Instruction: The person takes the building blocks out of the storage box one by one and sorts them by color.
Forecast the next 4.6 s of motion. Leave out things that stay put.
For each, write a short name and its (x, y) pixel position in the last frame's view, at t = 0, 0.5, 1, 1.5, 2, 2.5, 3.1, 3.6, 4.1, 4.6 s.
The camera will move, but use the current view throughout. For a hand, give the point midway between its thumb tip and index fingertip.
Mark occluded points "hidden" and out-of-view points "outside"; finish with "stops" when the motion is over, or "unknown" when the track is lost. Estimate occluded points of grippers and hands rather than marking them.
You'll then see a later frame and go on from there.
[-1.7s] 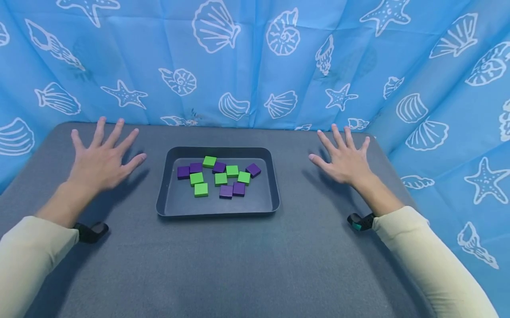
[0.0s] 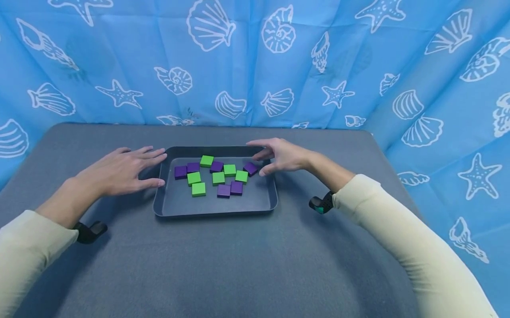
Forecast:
purple block: (250, 168) (250, 168) (250, 169) (249, 171) (241, 171) (237, 170) (248, 161) (273, 143) (284, 146) (283, 157)
green block: (241, 176) (241, 176) (241, 176) (241, 178) (236, 182) stops
right hand: (258, 159) (254, 160) (253, 167) (252, 167) (243, 167) (239, 166) (252, 158) (277, 140) (290, 144) (288, 155)

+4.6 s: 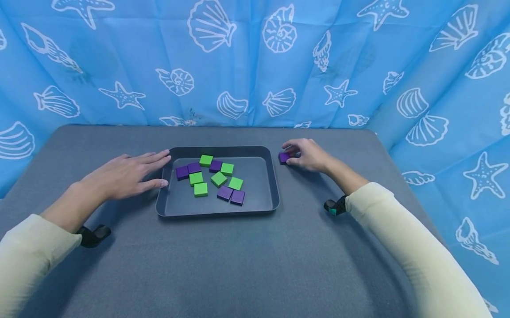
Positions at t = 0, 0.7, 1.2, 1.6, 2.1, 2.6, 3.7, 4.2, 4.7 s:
green block: (236, 184) (236, 184) (236, 184) (236, 184) (236, 180) (235, 179) (245, 164) (264, 162) (282, 169)
right hand: (290, 155) (283, 147) (253, 169) (244, 181) (241, 177) (239, 177) (248, 162) (267, 159) (287, 167)

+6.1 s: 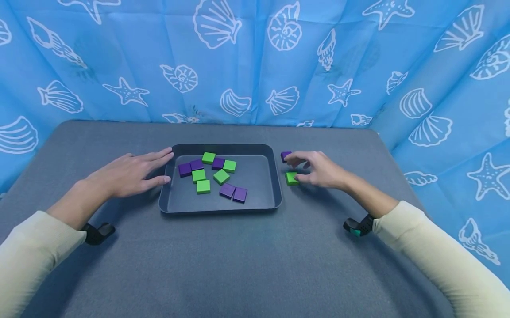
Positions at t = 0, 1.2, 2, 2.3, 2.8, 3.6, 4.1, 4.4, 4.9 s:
purple block: (240, 194) (240, 194) (240, 190) (239, 187) (251, 170) (293, 149) (302, 154) stops
right hand: (295, 170) (244, 192) (241, 187) (241, 184) (254, 168) (298, 147) (308, 152) stops

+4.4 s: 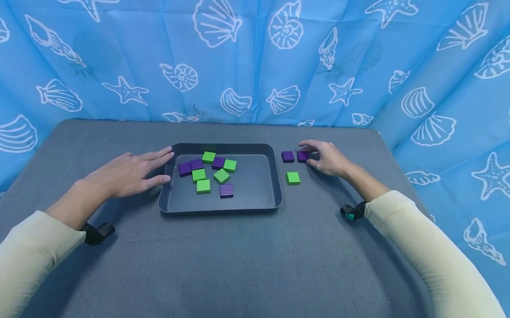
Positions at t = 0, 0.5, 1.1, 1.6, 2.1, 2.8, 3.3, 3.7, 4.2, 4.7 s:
green block: (230, 165) (230, 165) (230, 165) (230, 165) (230, 165) (230, 165) (238, 161) (258, 160) (290, 160) (306, 172)
right hand: (309, 154) (308, 152) (275, 146) (249, 157) (235, 162) (234, 161) (241, 158) (260, 158) (293, 158) (311, 169)

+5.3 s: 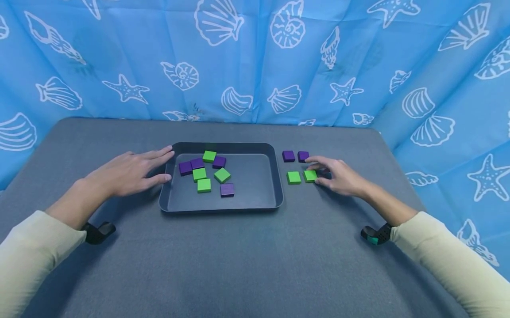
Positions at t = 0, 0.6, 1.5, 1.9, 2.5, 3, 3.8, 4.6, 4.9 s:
purple block: (227, 189) (227, 189) (227, 189) (227, 189) (227, 189) (227, 190) (235, 186) (264, 169) (278, 159)
right hand: (315, 172) (314, 173) (265, 164) (240, 179) (231, 185) (230, 184) (239, 179) (268, 163) (284, 153)

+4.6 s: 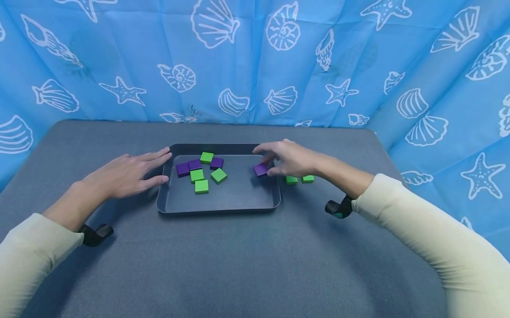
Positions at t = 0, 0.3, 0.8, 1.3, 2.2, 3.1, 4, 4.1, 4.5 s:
purple block: (261, 170) (275, 159) (300, 151) (314, 156) (316, 159) hidden (316, 158) stops
right hand: (265, 163) (281, 154) (307, 146) (322, 151) (324, 157) (302, 149) (245, 163) (240, 165) (228, 171)

